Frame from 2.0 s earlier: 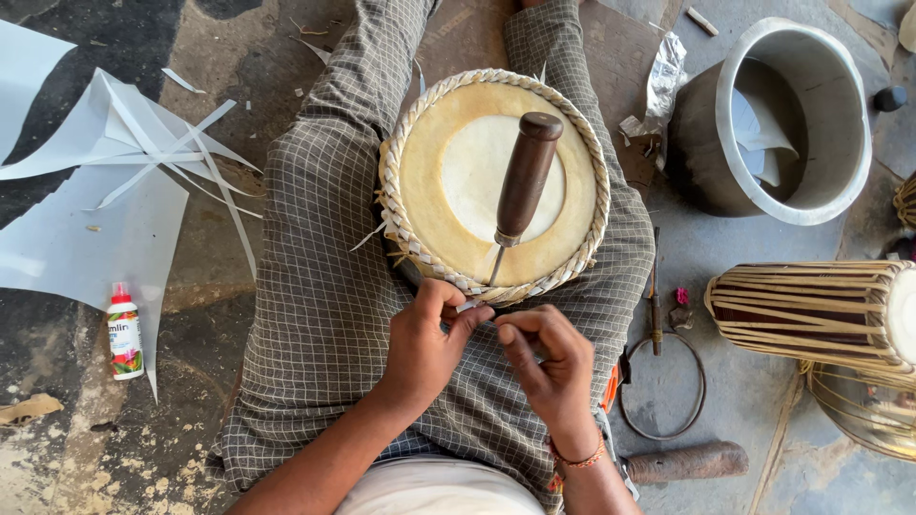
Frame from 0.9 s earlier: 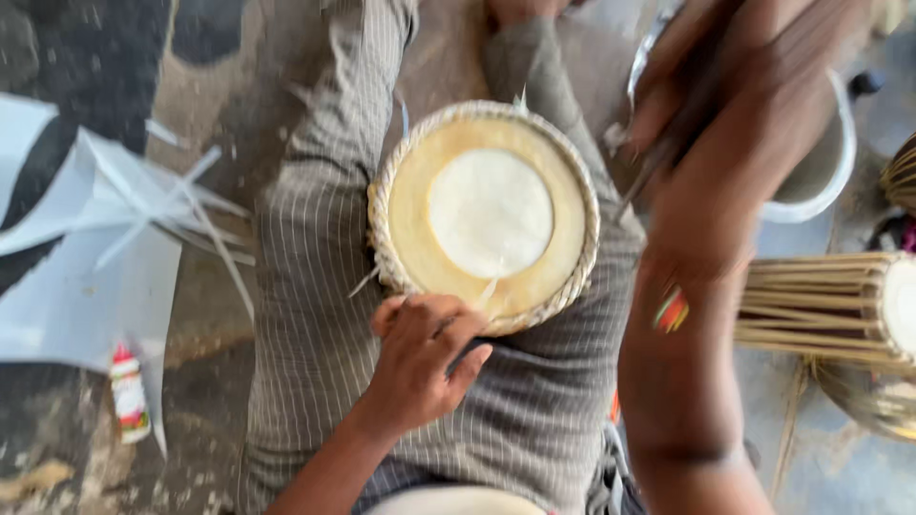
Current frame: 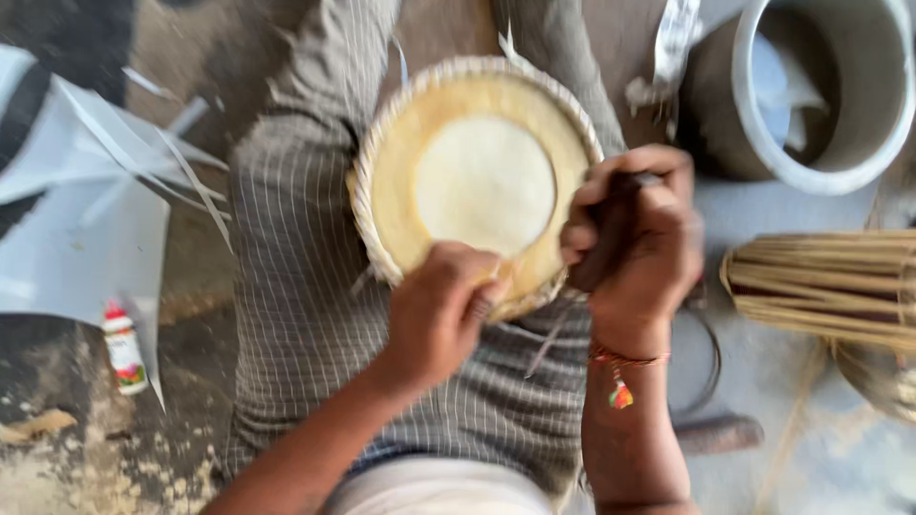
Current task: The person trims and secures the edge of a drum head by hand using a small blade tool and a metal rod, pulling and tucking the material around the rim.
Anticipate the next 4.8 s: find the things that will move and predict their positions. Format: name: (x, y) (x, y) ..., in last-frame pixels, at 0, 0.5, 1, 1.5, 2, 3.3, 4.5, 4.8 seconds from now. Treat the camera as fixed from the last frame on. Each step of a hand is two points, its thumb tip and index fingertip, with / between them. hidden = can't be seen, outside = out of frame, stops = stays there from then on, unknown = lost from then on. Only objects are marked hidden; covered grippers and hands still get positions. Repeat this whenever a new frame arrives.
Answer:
wooden-handled awl: (598, 255) (616, 249) (580, 292) (622, 400) (536, 398) (514, 416) (492, 392) (493, 392)
metal drum with cream skin head and braided rim: (479, 189) (490, 205) (482, 201) (477, 189) (463, 190) (488, 190) stops
thin white lacing strip: (500, 282) (492, 264) (492, 264) (492, 264) (492, 264) (557, 324) (492, 288) (498, 283)
left hand: (510, 293)/(496, 268) (483, 326)/(478, 320) (478, 322)/(476, 319) (488, 338)/(479, 324) (492, 324)/(478, 307) (530, 341)/(543, 319) (497, 296)/(484, 298) (509, 302)/(494, 301)
right hand: (664, 190)/(635, 174) (730, 203)/(677, 192) (630, 285)/(619, 282) (627, 441)/(605, 381) (548, 422)/(534, 373) (539, 343)/(544, 337) (463, 401)/(475, 350) (466, 399)/(475, 347)

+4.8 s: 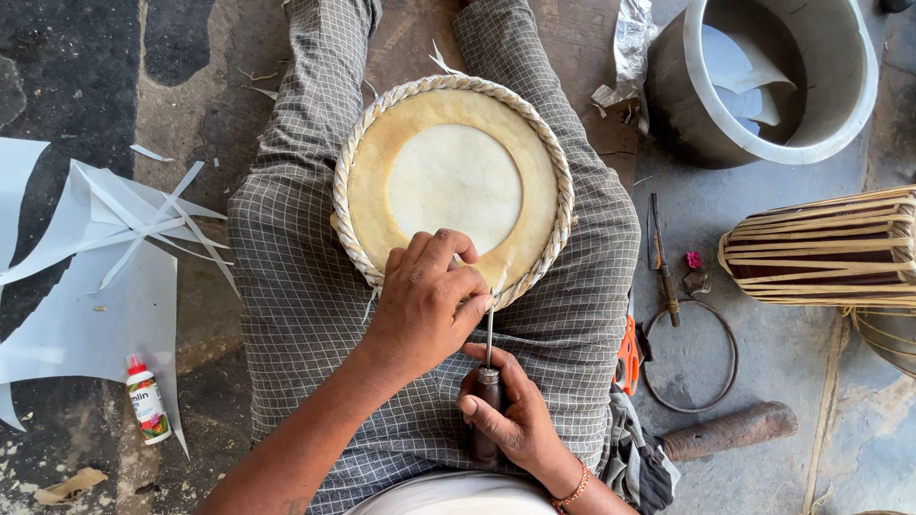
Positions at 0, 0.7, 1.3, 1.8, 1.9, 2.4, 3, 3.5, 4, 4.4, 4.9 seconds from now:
wooden-handled awl: (487, 392) (530, 428) (549, 424) (530, 397) (549, 423) (457, 386) (559, 420) (665, 293) (530, 243) (565, 281) (575, 380)
metal drum with cream skin head and braided rim: (452, 196) (441, 193) (439, 196) (442, 183) (432, 195) (433, 195) (439, 204) (445, 211) (445, 203) (440, 200) (436, 201)
thin white lacing strip: (461, 286) (487, 339) (506, 317) (496, 328) stops
left hand: (488, 301)/(472, 303) (479, 297)/(472, 288) (480, 316)/(477, 304) (482, 309)/(470, 278) (484, 301)/(466, 289) (481, 282)/(469, 280) (465, 302)/(458, 283) (483, 345)/(463, 331) (478, 337)/(462, 325) (467, 331)/(466, 326) (466, 329)/(468, 331)
right hand: (462, 402)/(468, 350) (517, 416)/(523, 391) (550, 342)/(541, 363) (623, 415)/(589, 400) (598, 422)/(578, 406) (479, 425)/(471, 415) (562, 464)/(552, 402) (745, 258)/(749, 230) (631, 214)/(606, 175) (586, 318)/(567, 292) (594, 422)/(572, 366)

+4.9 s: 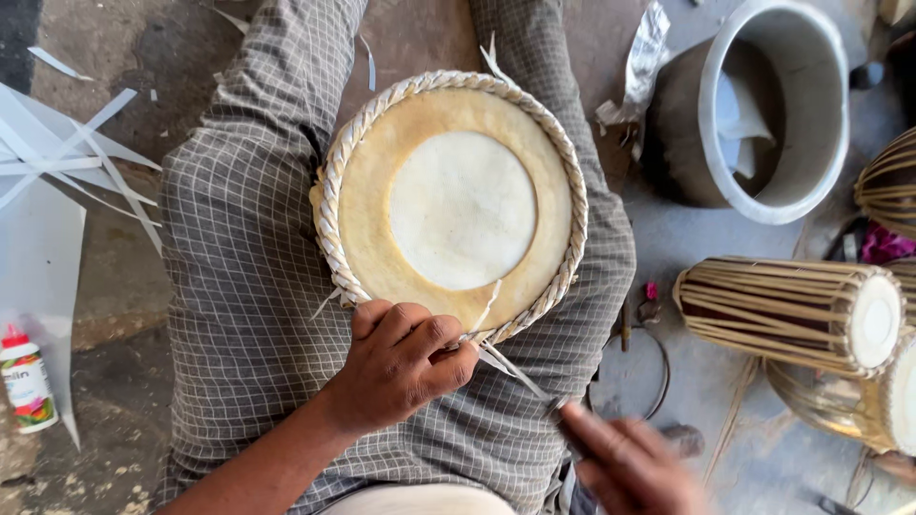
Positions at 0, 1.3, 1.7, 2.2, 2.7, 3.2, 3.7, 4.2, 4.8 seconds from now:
wooden-handled awl: (570, 419) (479, 414) (463, 402) (480, 414) (481, 412) (482, 410) (593, 473) (537, 341) (600, 351)
thin white lacing strip: (501, 365) (505, 360) (496, 361) (498, 355) (496, 350) (497, 350) (524, 353) (513, 340) (542, 347)
left hand: (463, 354)/(468, 360) (493, 309)/(499, 294) (509, 331)/(495, 318) (483, 326)/(476, 320) (479, 312)/(475, 306) (487, 309)/(483, 304) (503, 313)/(500, 307) (487, 346)/(492, 306) (485, 341)/(489, 320)
right hand: (581, 462)/(569, 405) (487, 417)/(462, 382) (471, 415)/(446, 372) (487, 414)/(456, 378) (492, 419)/(457, 381) (491, 418)/(457, 375) (580, 444)/(551, 432) (507, 339)/(505, 340) (578, 349)/(568, 351)

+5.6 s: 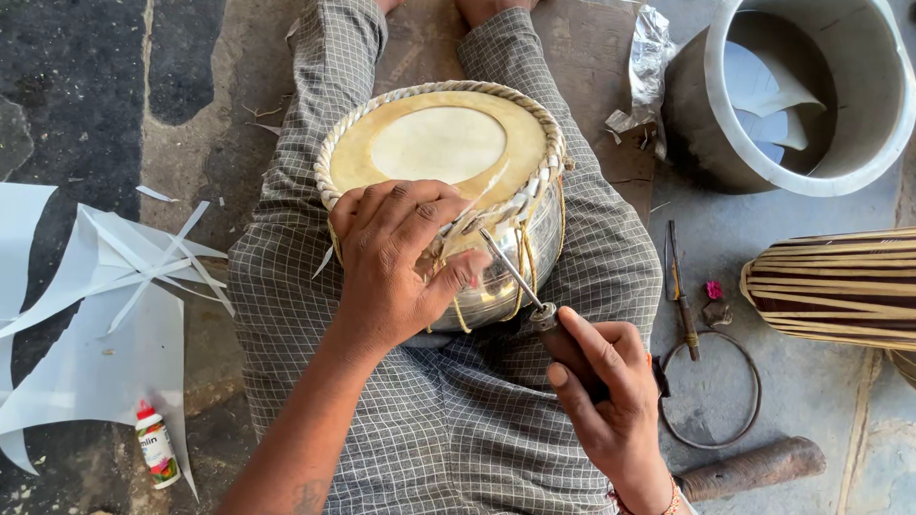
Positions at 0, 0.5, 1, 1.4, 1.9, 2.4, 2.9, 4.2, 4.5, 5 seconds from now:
wooden-handled awl: (551, 326) (541, 309) (505, 298) (496, 347) (492, 345) (492, 345) (483, 337) (530, 441) (507, 324) (649, 323)
metal drum with cream skin head and braided rim: (447, 197) (436, 195) (437, 200) (457, 213) (453, 211) (453, 211) (453, 211) (449, 204) (452, 220) (447, 220)
thin white lacing strip: (479, 200) (479, 200) (445, 209) (471, 274) (503, 281) (486, 283) (445, 274) hidden hidden hidden
left hand: (491, 259)/(465, 205) (495, 238)/(450, 214) (489, 239)/(447, 224) (488, 291)/(488, 267) (482, 296)/(498, 281) (482, 285)/(464, 278) (460, 273)/(446, 271) (474, 241)/(463, 249) (467, 307)/(462, 291) (460, 287)/(464, 258)
right hand: (553, 368)/(570, 313) (539, 337)/(543, 282) (495, 334)/(513, 274) (480, 378)/(498, 318) (503, 310)/(496, 302) (515, 310)/(516, 305) (486, 346)/(498, 320) (514, 432)/(517, 416) (479, 315)/(496, 306) (605, 354)/(611, 301)

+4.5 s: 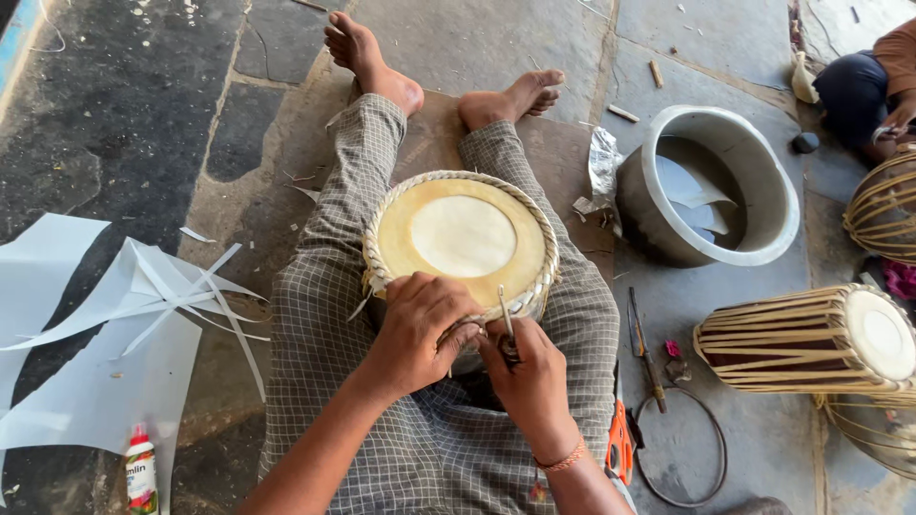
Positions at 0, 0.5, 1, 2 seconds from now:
wooden-handled awl: (510, 343) (626, 335) (529, 379) (526, 322)
metal drum with cream skin head and braided rim: (461, 257) (456, 258) (460, 245) (460, 237)
left hand: (477, 324)/(473, 310) (470, 309)/(475, 283) (491, 266)/(481, 270) (495, 281)/(459, 270)
right hand: (483, 339)/(497, 331) (593, 365)/(594, 326) (529, 409)/(535, 360) (533, 347)/(520, 303)

